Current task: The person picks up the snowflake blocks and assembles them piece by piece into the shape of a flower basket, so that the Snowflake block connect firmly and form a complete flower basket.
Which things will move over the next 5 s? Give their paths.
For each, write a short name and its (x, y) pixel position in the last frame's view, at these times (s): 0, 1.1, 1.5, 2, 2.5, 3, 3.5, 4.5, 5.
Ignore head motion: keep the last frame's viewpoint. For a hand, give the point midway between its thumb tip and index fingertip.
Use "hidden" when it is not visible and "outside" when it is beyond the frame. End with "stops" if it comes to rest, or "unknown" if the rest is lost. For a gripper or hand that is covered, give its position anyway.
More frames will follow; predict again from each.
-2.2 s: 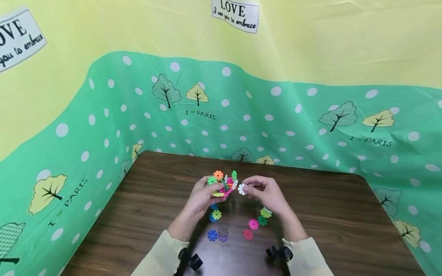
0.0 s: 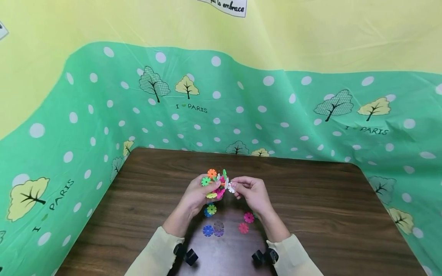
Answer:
white snowflake block: (231, 187) (233, 185) (231, 186) (231, 186) (232, 187) (234, 185) (232, 187) (233, 188) (222, 194)
right hand: (241, 184) (244, 182) (242, 183) (241, 183) (242, 183) (244, 182) (242, 183) (243, 185) (238, 194)

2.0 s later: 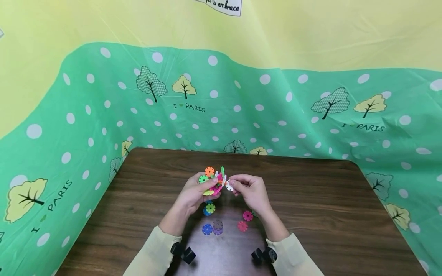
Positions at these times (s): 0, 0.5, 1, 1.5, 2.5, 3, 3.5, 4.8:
white snowflake block: (229, 185) (230, 186) (232, 184) (230, 186) (231, 187) (221, 193) stops
pink snowflake block: (248, 215) (248, 215) (248, 215) (248, 215) (248, 215) (248, 215) (247, 217) (230, 188)
right hand: (239, 182) (240, 182) (242, 181) (240, 182) (241, 184) (236, 192) (254, 210) (241, 188)

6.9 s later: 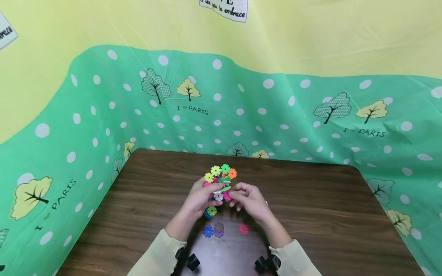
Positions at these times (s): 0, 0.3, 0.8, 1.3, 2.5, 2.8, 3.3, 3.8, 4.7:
white snowflake block: hidden hidden (263, 203) (263, 201) (236, 189) (236, 186) (235, 187) (236, 185) (233, 191)
right hand: (239, 195) (252, 192) (275, 203) (272, 203) (248, 187) (248, 185) (246, 186) (248, 183) (244, 189)

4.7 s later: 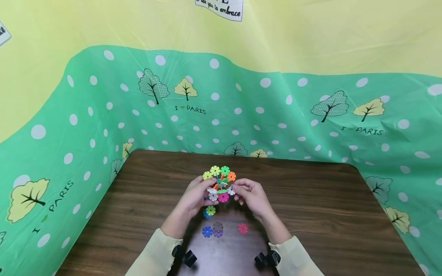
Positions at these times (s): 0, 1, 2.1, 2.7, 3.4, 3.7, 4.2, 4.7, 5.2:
pink snowflake block: (223, 197) (217, 196) (216, 196) (214, 196) (215, 195) (214, 196) (215, 200) (215, 201) (215, 191)
white snowflake block: (231, 190) (226, 193) (226, 193) (224, 194) (224, 193) (224, 194) (225, 198) (224, 199) (222, 193)

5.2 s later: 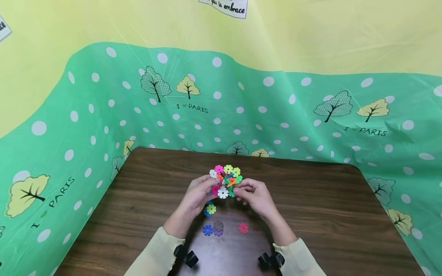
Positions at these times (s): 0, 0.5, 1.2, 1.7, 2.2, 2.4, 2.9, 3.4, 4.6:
white snowflake block: (223, 192) (222, 192) (222, 191) (221, 191) (220, 191) (220, 191) (217, 194) (219, 199) (212, 191)
green snowflake block: (232, 192) (231, 191) (231, 190) (231, 191) (230, 189) (229, 189) (227, 194) (230, 197) (222, 193)
yellow snowflake block: hidden hidden (261, 203) (252, 190) (237, 182) (237, 183) (236, 188) (234, 190) (230, 189)

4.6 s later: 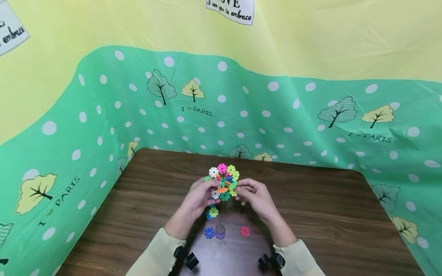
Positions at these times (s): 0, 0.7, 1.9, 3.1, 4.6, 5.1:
white snowflake block: hidden (263, 198) (244, 185) (240, 190) (238, 192) (234, 189)
right hand: (247, 188) (273, 199) (254, 183) (250, 186) (249, 188) (249, 197)

